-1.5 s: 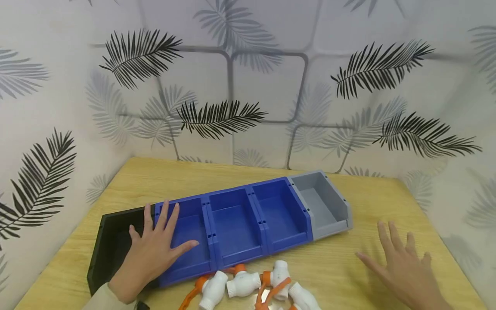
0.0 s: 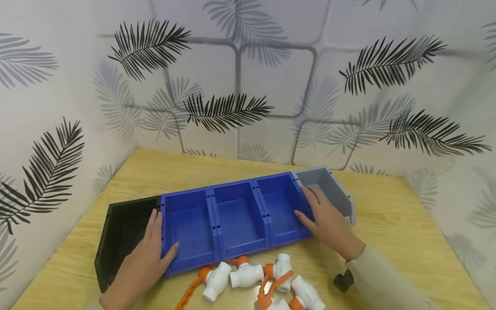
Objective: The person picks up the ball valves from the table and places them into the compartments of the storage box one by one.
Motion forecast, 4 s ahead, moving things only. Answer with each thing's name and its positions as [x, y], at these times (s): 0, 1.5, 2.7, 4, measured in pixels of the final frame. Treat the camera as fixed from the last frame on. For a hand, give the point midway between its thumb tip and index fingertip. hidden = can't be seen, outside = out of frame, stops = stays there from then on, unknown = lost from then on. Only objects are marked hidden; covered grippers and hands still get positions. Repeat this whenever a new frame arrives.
black, blue and gray five-compartment storage box: [239, 219] [257, 212] [263, 194] [264, 178]
left hand: [179, 222] [197, 202] [209, 180] [213, 165]
right hand: [298, 197] [317, 202] [321, 191] [318, 177]

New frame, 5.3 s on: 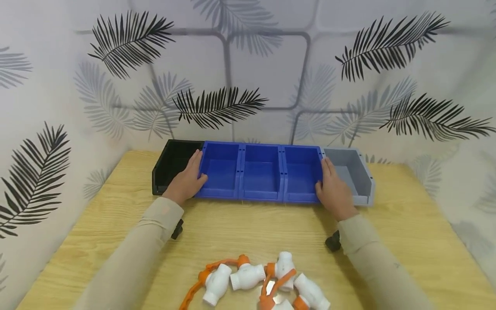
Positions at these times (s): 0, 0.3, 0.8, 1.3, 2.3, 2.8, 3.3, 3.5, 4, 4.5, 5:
white ball valve with orange handle: [309, 294] [309, 294] [309, 294] [309, 294] [309, 294] [309, 294] [313, 291] [314, 290] [315, 285] [317, 282] [317, 279]
left hand: [208, 162] [209, 162] [208, 156] [168, 144] [166, 148] stops
right hand: [316, 170] [316, 169] [314, 167] [314, 215] unknown

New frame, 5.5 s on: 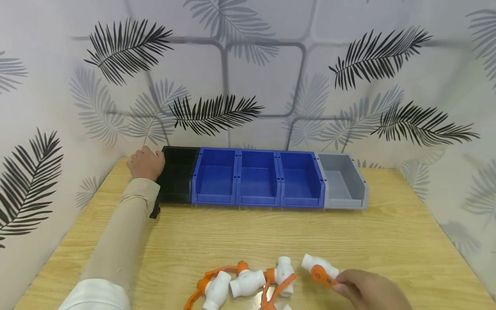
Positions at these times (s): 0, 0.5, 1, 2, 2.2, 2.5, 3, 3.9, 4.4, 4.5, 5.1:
white ball valve with orange handle: [320, 270] [331, 256] [342, 245] [349, 218] [351, 213] [354, 206] [351, 196] [339, 185] [336, 182] stops
right hand: [327, 276] [339, 262] [347, 251] [350, 229] [350, 224] [351, 217] [346, 207] [334, 195] [332, 191] stops

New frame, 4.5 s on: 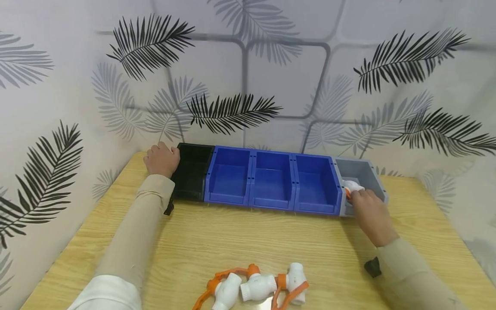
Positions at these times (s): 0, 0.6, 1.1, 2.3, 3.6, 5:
right hand: [349, 196] [346, 195] [341, 196] [344, 192] [343, 193] [303, 266]

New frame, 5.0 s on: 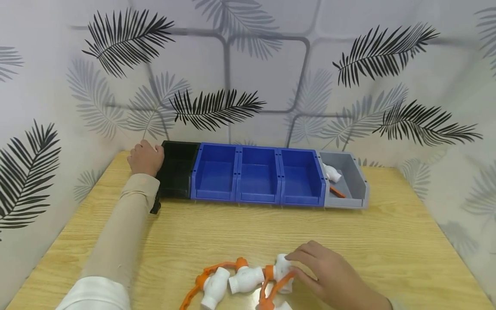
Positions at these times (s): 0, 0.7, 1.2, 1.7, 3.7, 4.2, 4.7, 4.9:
white ball valve with orange handle: [273, 305] [273, 305] [273, 305] [274, 308] hidden [268, 299] [287, 247] [295, 230]
right hand: [287, 256] [277, 279] [279, 284] [282, 296] unknown

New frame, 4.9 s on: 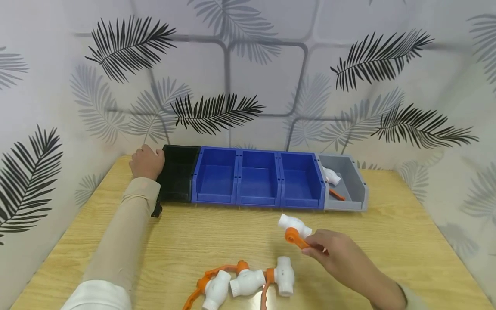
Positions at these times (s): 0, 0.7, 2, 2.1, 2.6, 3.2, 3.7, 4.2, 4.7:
white ball valve with orange handle: [295, 232] [304, 194] [291, 181] [291, 180] [291, 179] stops
right hand: [300, 244] [305, 209] [291, 189] [291, 189] [291, 188] [291, 186] [292, 184] [289, 184] [285, 189]

